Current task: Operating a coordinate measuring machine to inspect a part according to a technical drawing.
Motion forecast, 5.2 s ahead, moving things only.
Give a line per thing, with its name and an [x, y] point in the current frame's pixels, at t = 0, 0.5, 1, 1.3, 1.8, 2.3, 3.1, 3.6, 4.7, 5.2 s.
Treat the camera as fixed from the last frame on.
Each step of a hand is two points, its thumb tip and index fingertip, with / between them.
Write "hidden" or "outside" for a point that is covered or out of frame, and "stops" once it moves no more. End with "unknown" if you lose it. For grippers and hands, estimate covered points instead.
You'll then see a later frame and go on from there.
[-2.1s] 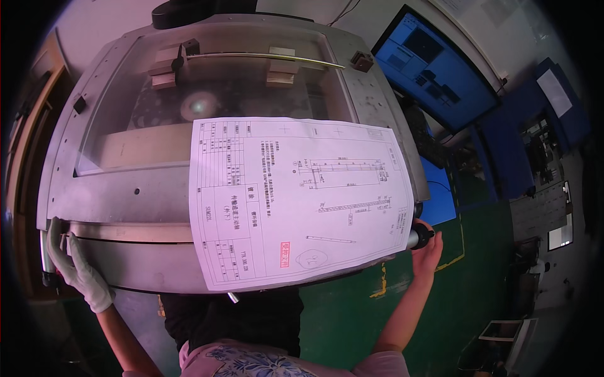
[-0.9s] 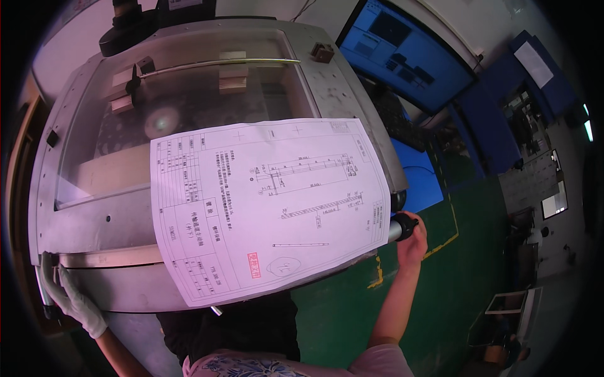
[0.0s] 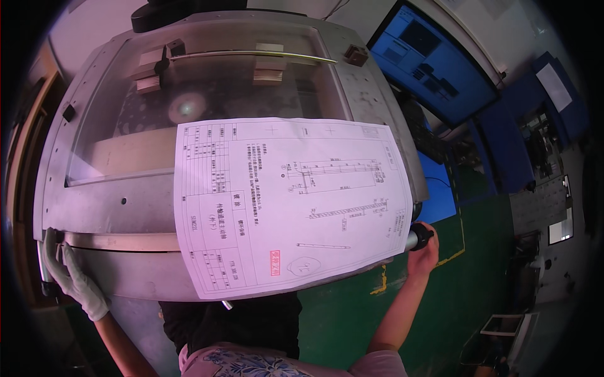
glass-topped measuring stage: [215, 117] [215, 117] [215, 117] [215, 117] [215, 117] [215, 117] [215, 117] [215, 117] [215, 117] [239, 112]

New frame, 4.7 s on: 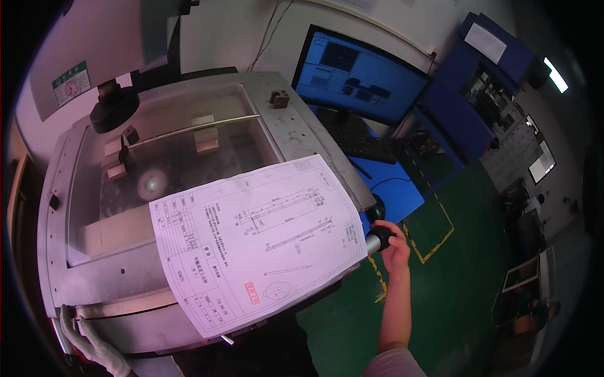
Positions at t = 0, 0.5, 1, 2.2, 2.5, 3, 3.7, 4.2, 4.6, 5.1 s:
black computer mouse: [377, 207] [377, 207] [377, 207] [369, 204] [368, 202] [370, 201] [369, 202] [367, 201] [368, 205] [394, 188]
right hand: [394, 236]/[378, 222] [390, 230]/[376, 225] [385, 228]/[371, 224] [368, 208]/[378, 199] [366, 210]/[374, 196] [366, 209]/[373, 195] [366, 209]/[373, 196] [365, 209]/[373, 195] [370, 210]/[379, 197] [404, 221]/[378, 224]

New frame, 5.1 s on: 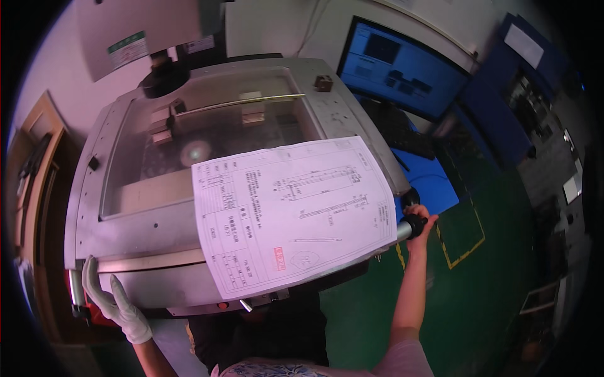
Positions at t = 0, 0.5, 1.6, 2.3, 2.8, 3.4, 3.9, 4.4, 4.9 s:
black handwheel knob: [412, 225] [416, 221] hidden [443, 203] [443, 203] [443, 203] [445, 203] [440, 207] [439, 209]
glass-topped measuring stage: [222, 154] [222, 154] [208, 155] [213, 153] [209, 155] [213, 147] [219, 146] [214, 147] [210, 148]
small silver release lever: [246, 305] [246, 305] [225, 309] [224, 308] [222, 308] [236, 305] [232, 306] hidden hidden
left hand: [109, 280]/[89, 261] [223, 332]/[232, 319] [220, 304]/[230, 315] [215, 306]/[225, 317] [213, 308]/[220, 320] [237, 308]/[255, 308] [166, 337]/[177, 326] [141, 280]/[143, 273] [155, 266]/[152, 258]
right hand: [438, 215]/[413, 216] [427, 201]/[424, 213] [404, 170]/[398, 172] [402, 172]/[401, 170] [398, 173]/[396, 171] [391, 175]/[394, 183] [458, 189]/[453, 190] [449, 186]/[444, 198] [444, 191]/[438, 201]

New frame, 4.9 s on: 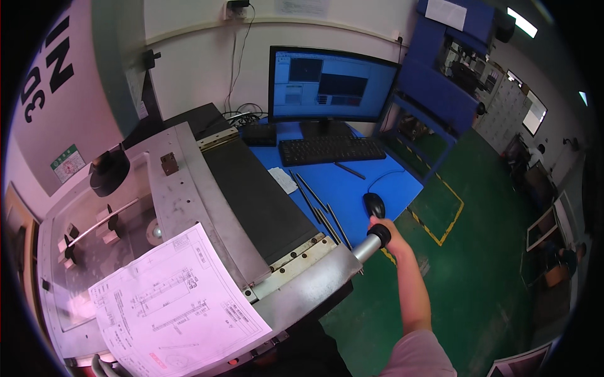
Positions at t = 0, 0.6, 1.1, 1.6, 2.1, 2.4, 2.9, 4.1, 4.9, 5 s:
right hand: [374, 218]/[370, 232] [383, 224]/[378, 238] [386, 214]/[381, 230] [380, 207]/[377, 224] [379, 216]/[372, 229] [383, 222]/[371, 226] [389, 232]/[376, 220] stops

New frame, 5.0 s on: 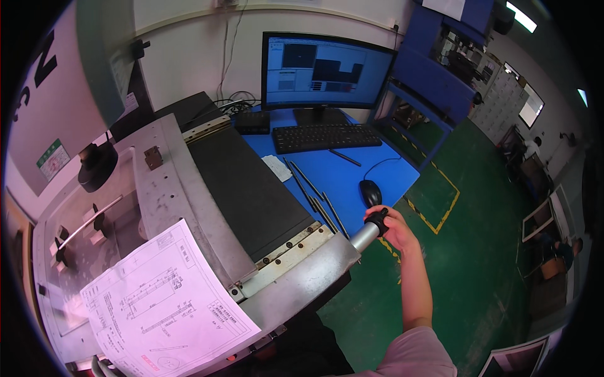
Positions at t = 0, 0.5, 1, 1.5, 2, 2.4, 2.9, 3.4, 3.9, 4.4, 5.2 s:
black handwheel knob: [377, 222] [386, 210] [389, 209] [389, 209] [388, 211] [391, 210] [397, 206] [397, 206] [395, 205] [396, 203] [375, 221]
left hand: [94, 360]/[92, 353] [102, 363]/[95, 356] [103, 366]/[96, 358] [104, 368]/[97, 359] [103, 369]/[95, 360] [104, 372]/[96, 363] [105, 371]/[96, 361] [111, 372]/[103, 362] [111, 372]/[104, 363] [105, 370]/[99, 361] [102, 371]/[94, 360]
right hand: [386, 219]/[371, 211] [391, 210]/[375, 202] [394, 207]/[377, 200] [395, 207]/[376, 199] [394, 208]/[374, 201] [396, 201]/[374, 203] [400, 199]/[380, 200] [401, 198]/[382, 200] [396, 196]/[378, 198] [398, 196]/[379, 198] [330, 234]/[320, 224]

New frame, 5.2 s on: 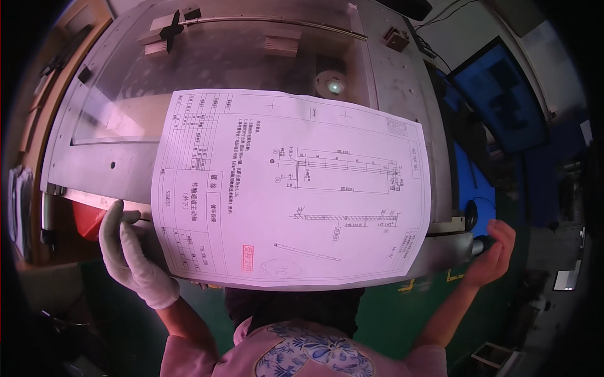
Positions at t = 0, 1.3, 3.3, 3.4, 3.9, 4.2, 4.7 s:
left hand: [121, 226]/[117, 201] [117, 229]/[114, 207] [112, 208]/[111, 194] [115, 207]/[116, 194] [110, 205]/[111, 195] stops
right hand: [500, 243]/[495, 229] [431, 267]/[411, 202] [464, 210]/[479, 211] [466, 213]/[480, 212] [466, 213]/[475, 209] unknown

